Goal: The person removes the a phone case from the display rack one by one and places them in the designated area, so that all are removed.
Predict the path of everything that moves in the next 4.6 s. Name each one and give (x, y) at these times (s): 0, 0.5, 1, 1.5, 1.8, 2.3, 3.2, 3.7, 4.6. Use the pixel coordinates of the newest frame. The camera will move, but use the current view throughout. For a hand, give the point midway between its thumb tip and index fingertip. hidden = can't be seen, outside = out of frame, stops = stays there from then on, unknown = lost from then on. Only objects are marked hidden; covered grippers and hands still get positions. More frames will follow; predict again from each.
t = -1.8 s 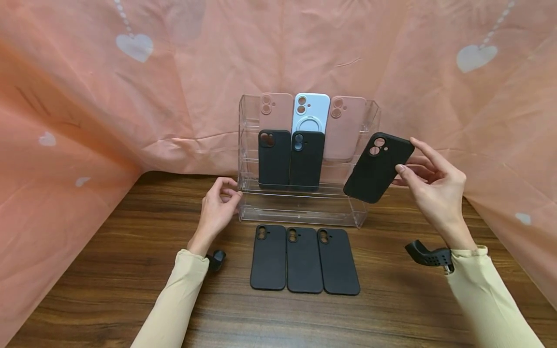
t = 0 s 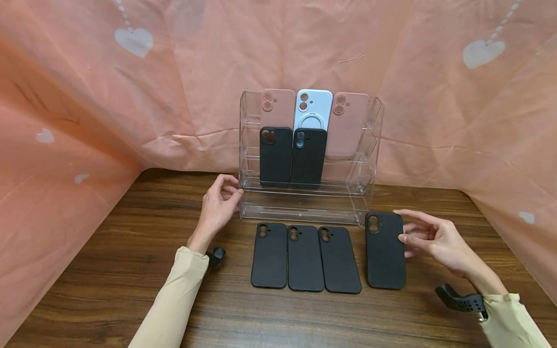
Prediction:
black phone case: (385, 250) (382, 257) (375, 262) stops
right hand: (403, 225) (394, 234) (387, 240) (385, 242) (385, 241) (394, 219) (389, 188) (377, 175) (351, 152)

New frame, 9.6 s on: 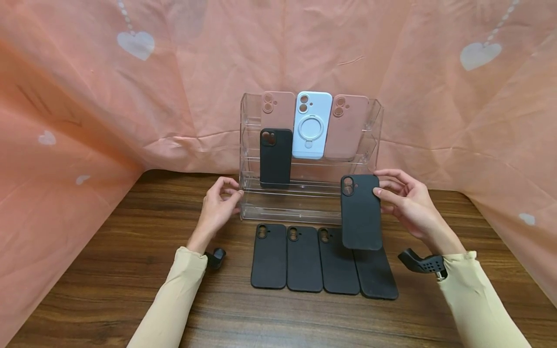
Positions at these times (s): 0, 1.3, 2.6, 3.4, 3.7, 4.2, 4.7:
black phone case: (361, 212) (404, 242) (415, 262) (408, 265) (408, 266) (408, 272) (408, 272)
right hand: (379, 182) (417, 212) (422, 232) (411, 242) (410, 243) (411, 239) (405, 219)

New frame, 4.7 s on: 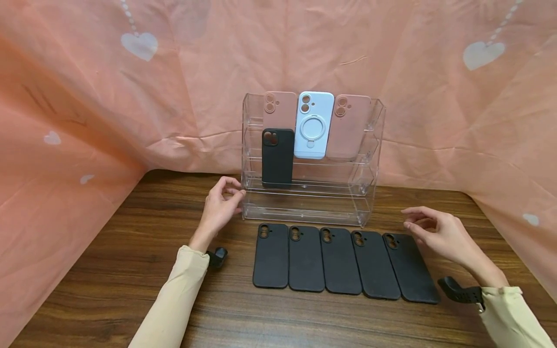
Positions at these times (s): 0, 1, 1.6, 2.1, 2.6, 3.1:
right hand: (407, 219) (384, 189) (362, 170) (348, 161) (334, 152) (319, 147)

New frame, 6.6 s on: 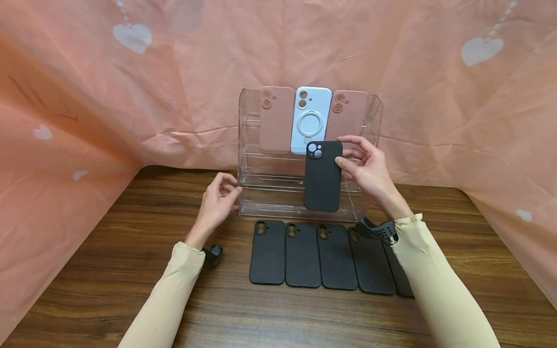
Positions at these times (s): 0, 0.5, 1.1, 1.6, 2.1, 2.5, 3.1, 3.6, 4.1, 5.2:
black phone case with square camera cutout: (323, 176) (332, 186) (347, 203) (363, 212) (387, 219) (409, 228) (425, 241) (438, 249) (452, 256) (448, 262)
right hand: (341, 150) (350, 160) (360, 177) (374, 186) (394, 193) (414, 199) (433, 209) (446, 217) (457, 224) (441, 236)

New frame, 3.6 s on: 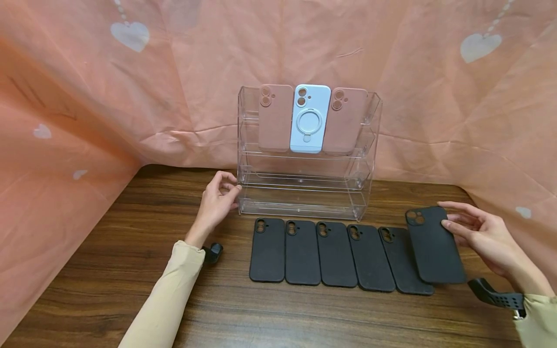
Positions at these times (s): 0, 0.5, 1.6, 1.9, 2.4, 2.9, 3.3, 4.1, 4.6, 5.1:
black phone case with square camera cutout: (435, 245) (449, 252) (446, 258) (444, 259) (438, 260) (435, 245) stops
left hand: (244, 183) (244, 183) (244, 183) (244, 184) (244, 184) (243, 182) (243, 156) (265, 124) (266, 113) (267, 112)
right hand: (445, 214) (457, 221) (440, 233) (439, 237) (439, 238) (434, 224) (414, 207) (379, 194) (373, 194) (370, 194)

